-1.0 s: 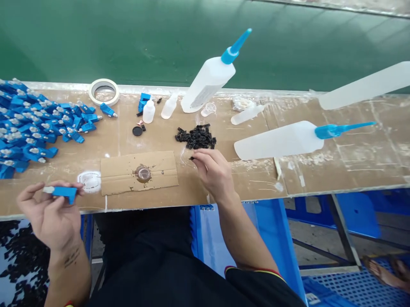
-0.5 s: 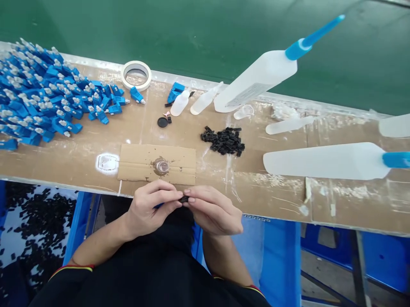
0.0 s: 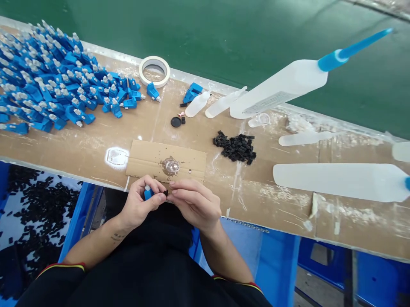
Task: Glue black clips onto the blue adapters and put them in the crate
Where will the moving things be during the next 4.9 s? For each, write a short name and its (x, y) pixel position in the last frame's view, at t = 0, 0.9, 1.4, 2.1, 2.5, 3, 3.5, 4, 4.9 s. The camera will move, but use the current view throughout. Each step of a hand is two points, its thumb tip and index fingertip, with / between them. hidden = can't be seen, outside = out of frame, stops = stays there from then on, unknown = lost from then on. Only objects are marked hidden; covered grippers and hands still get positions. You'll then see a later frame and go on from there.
blue adapter with white tip: (148, 194) (143, 188) (150, 185) (170, 187) (167, 186) (171, 190) (180, 200) (183, 207) (238, 224)
small black clip: (166, 193) (175, 169) (186, 173) (176, 188) (171, 190) hidden hidden hidden hidden
left hand: (166, 194)/(156, 194) (145, 188)/(149, 172) (152, 189)/(149, 176) (168, 187)/(173, 175) (167, 183)/(168, 180) (172, 193)/(175, 184) (179, 207)/(186, 193) (184, 212)/(195, 204) (188, 218)/(201, 206)
right hand: (169, 195)/(168, 194) (178, 170)/(180, 167) (186, 178)/(207, 170) (178, 195)/(180, 182) (175, 195)/(166, 193) (183, 190)/(178, 192) (185, 202)/(182, 189) (208, 204)/(194, 197) (239, 224)/(239, 230)

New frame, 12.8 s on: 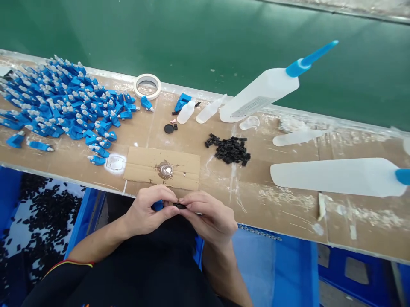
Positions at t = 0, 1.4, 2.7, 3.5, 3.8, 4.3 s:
blue adapter with white tip: (158, 206) (141, 187) (158, 200) (175, 214) (233, 236) (238, 227)
small black clip: (179, 206) (167, 171) hidden hidden hidden hidden
left hand: (180, 210)/(178, 207) (148, 193)/(145, 180) (162, 200)/(168, 194) (172, 218)/(181, 222) (195, 241)/(222, 240) (179, 221)/(191, 222)
right hand: (178, 207)/(182, 210) (175, 175)/(169, 176) (169, 199)/(161, 201) (184, 221)/(175, 207) (233, 238)/(232, 233) (236, 229)/(244, 226)

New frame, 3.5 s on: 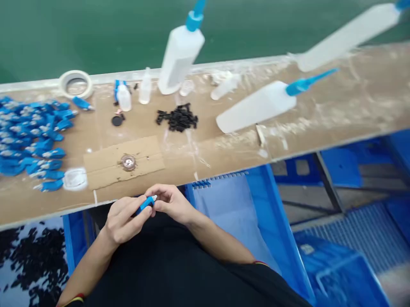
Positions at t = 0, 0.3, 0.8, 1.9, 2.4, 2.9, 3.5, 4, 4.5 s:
blue adapter with white tip: (147, 204) (210, 194) (217, 183) hidden hidden hidden hidden hidden hidden
left hand: (147, 208)/(152, 209) (178, 215)/(190, 206) (160, 206)/(169, 202) (148, 210)/(157, 211) (148, 209)/(158, 211) (150, 210)/(161, 211) (72, 196)/(55, 189) (63, 186)/(50, 176) unknown
right hand: (152, 207)/(146, 197) (210, 195)/(210, 192) (216, 185)/(221, 179) (221, 181)/(215, 181) (218, 182)/(209, 182) (210, 184)/(201, 183) (238, 188)/(241, 190) (181, 131)/(178, 132) (162, 170)/(158, 170)

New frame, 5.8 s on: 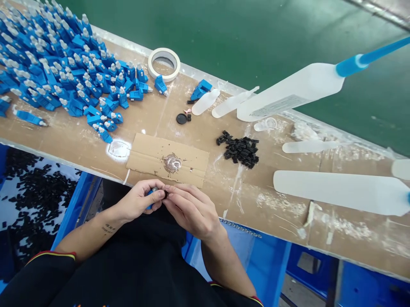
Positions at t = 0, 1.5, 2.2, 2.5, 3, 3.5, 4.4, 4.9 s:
blue adapter with white tip: (151, 199) (168, 209) (166, 216) (164, 214) (169, 212) (172, 212) (175, 209) (212, 225)
small black clip: (166, 194) (185, 204) (174, 214) (171, 210) hidden hidden hidden hidden
left hand: (169, 191)/(165, 195) (165, 206)/(173, 197) (165, 216)/(169, 209) (164, 211)/(168, 205) (168, 211)/(176, 199) (170, 216)/(176, 201) (171, 217)/(174, 209) (187, 237)/(206, 235)
right hand: (166, 201)/(161, 197) (188, 210)/(201, 195) (174, 221)/(172, 219) (175, 227)/(169, 212) (169, 216)/(170, 205) (173, 212)/(172, 202) (177, 216)/(178, 204) (225, 233)/(214, 231)

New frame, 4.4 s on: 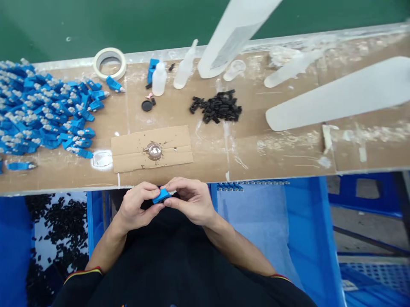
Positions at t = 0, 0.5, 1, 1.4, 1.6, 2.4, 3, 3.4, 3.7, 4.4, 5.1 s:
blue adapter with white tip: (163, 196) (220, 195) (250, 183) hidden hidden hidden hidden hidden hidden hidden hidden
blue adapter with white tip: (83, 153) (83, 153) (83, 153) (83, 153) (83, 153) (83, 153) (83, 157) (73, 164) (118, 197) (136, 196) (129, 181)
small black clip: hidden hidden hidden hidden hidden hidden (198, 141) (185, 155) (154, 189) (149, 178) (157, 153)
left hand: (163, 204)/(161, 196) (197, 216)/(212, 208) (195, 209)/(206, 204) (191, 208)/(200, 204) (189, 209)/(198, 209) (86, 156)/(73, 147) (91, 159)/(80, 149) (77, 166)/(70, 167) (127, 193)/(131, 187) (141, 181)/(147, 178) (137, 183)/(134, 171)
right hand: (164, 202)/(164, 190) (233, 198)/(227, 200) (252, 182)/(253, 186) (260, 181)/(250, 185) (256, 182)/(245, 184) (215, 121)/(213, 122) (200, 144)/(198, 144) (185, 156)/(187, 156) (157, 190)/(159, 189) (153, 180)/(149, 177) (158, 157)/(160, 150)

